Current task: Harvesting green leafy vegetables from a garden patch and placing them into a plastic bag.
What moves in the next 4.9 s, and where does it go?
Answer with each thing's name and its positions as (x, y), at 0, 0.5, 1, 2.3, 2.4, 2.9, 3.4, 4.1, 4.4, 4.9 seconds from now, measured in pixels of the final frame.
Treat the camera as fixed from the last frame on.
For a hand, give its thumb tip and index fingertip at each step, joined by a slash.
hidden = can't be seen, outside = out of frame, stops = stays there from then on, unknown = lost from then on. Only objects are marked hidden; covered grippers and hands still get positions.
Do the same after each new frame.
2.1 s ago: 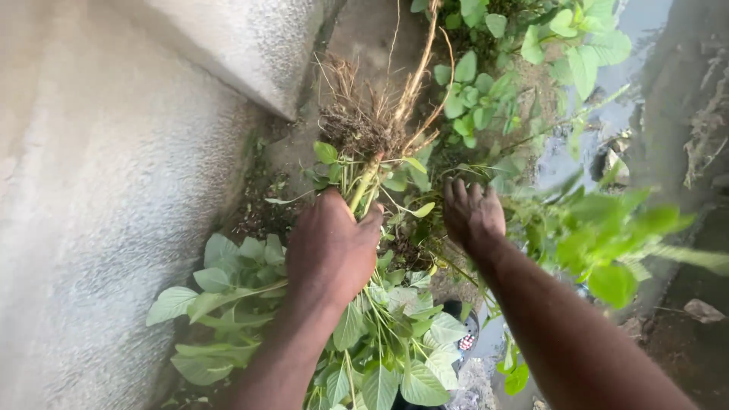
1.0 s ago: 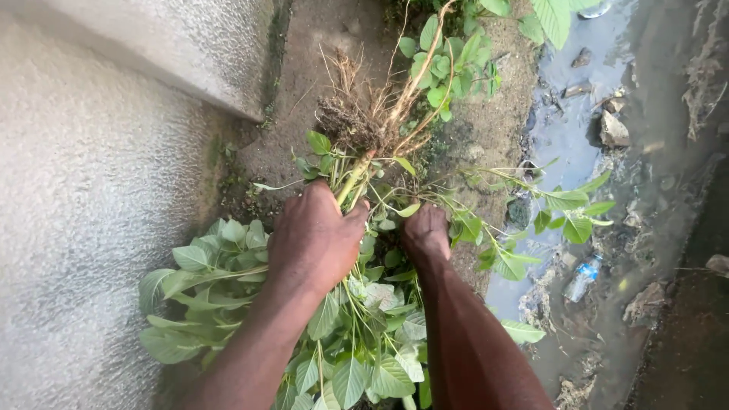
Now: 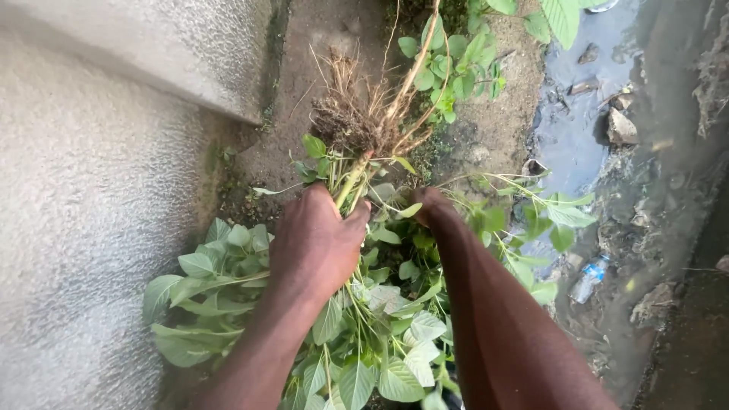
bunch of leafy greens with roots: (325, 241) (325, 238) (323, 242) (347, 264) (343, 271) (339, 265) (357, 265) (368, 290) (362, 276) (351, 246)
tall branching leafy plant: (461, 222) (452, 232) (452, 234) (456, 295) (453, 303) (466, 322) (515, 289) hidden hidden hidden
left hand: (365, 206)/(341, 223) (364, 207)/(337, 221) (363, 210)/(336, 219) (372, 220)/(353, 204) (375, 221)/(354, 206) (380, 221)/(341, 208) (439, 188)/(381, 165) (407, 270)/(370, 242) (414, 242)/(412, 224) (393, 213)/(370, 219)
right hand: (409, 215)/(410, 222) (411, 203)/(423, 215) (421, 212)/(426, 227) (420, 262)/(418, 269) (421, 277)/(423, 279) (487, 275)/(459, 282) (430, 205)/(399, 215) (496, 266)/(477, 234) (414, 259)/(361, 249) (416, 204)/(438, 185)

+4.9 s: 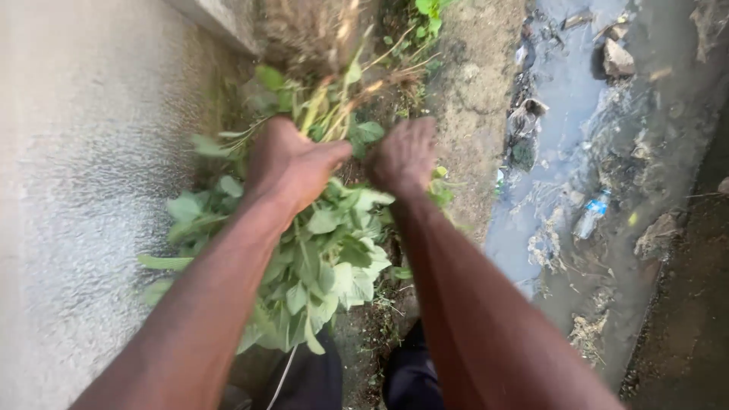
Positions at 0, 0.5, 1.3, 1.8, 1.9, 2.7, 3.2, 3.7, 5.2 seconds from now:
bunch of leafy greens with roots: (305, 188) (297, 186) (300, 187) (309, 184) (306, 182) (298, 161) (313, 188) (302, 180) (304, 187)
small leafy plant: (433, 194) (408, 216) (420, 253) (395, 222) (401, 219) hidden hidden hidden hidden
left hand: (345, 151)/(323, 160) (338, 152)/(320, 166) (342, 152)/(322, 164) (359, 129)/(329, 157) (349, 136)/(318, 151) (326, 130)/(309, 156) (349, 162)/(313, 184) (335, 153)/(317, 164) (337, 168)/(314, 183)
right hand: (386, 149)/(409, 127) (408, 160)/(409, 183) (413, 164)/(410, 190) (337, 159)/(331, 153) (329, 167)/(332, 155) (360, 138)/(374, 133) (343, 184)/(333, 171) (398, 164)/(427, 150) (424, 190)/(425, 184)

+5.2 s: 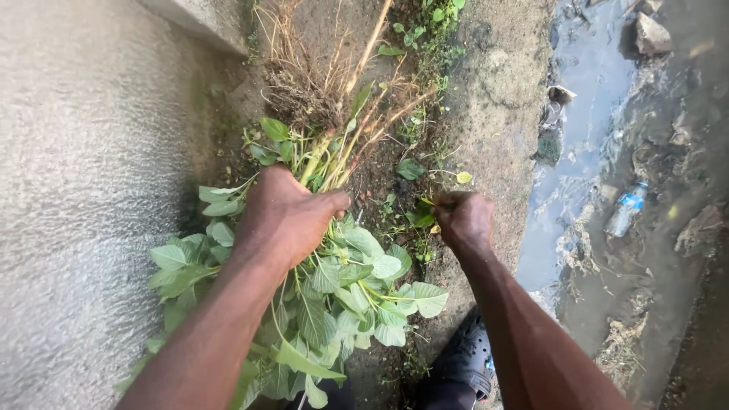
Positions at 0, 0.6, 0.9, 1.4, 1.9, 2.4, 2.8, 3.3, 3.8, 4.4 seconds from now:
bunch of leafy greens with roots: (308, 228) (303, 225) (309, 222) (326, 234) (308, 212) (291, 217) (289, 212) (297, 209) (297, 221) (273, 296)
small sprig with green and yellow leaves: (425, 212) (426, 183) (484, 59) (378, 199) hidden hidden hidden hidden hidden hidden
left hand: (344, 206)/(318, 222) (349, 201)/(328, 221) (358, 189)/(322, 217) (371, 184)/(330, 210) (328, 184)/(295, 221) (328, 186)/(294, 221) (328, 188)/(294, 227) (326, 187)/(294, 223) (325, 174)/(294, 204) (289, 219)/(275, 254)
right hand: (436, 208)/(437, 201) (430, 190)/(443, 197) (483, 80)/(485, 80) (357, 217)/(361, 218) (418, 152)/(427, 116) (452, 86)/(445, 97) (410, 122)/(419, 73) (491, 13)/(508, 15) (387, 117)/(381, 108) (269, 308)/(375, 189)

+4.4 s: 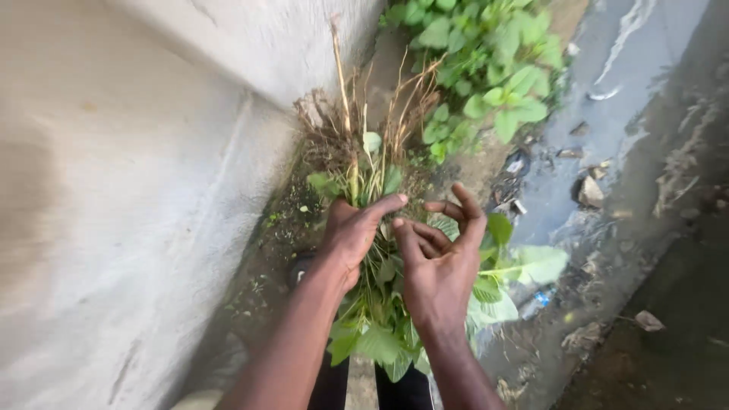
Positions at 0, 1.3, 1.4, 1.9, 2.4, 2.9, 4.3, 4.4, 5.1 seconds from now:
bunch of leafy greens with roots: (374, 239) outside outside outside outside outside outside outside outside
left hand: (401, 200)/(374, 221) outside outside outside outside outside outside outside outside
right hand: (399, 227)/(450, 193) outside outside outside outside outside outside outside outside

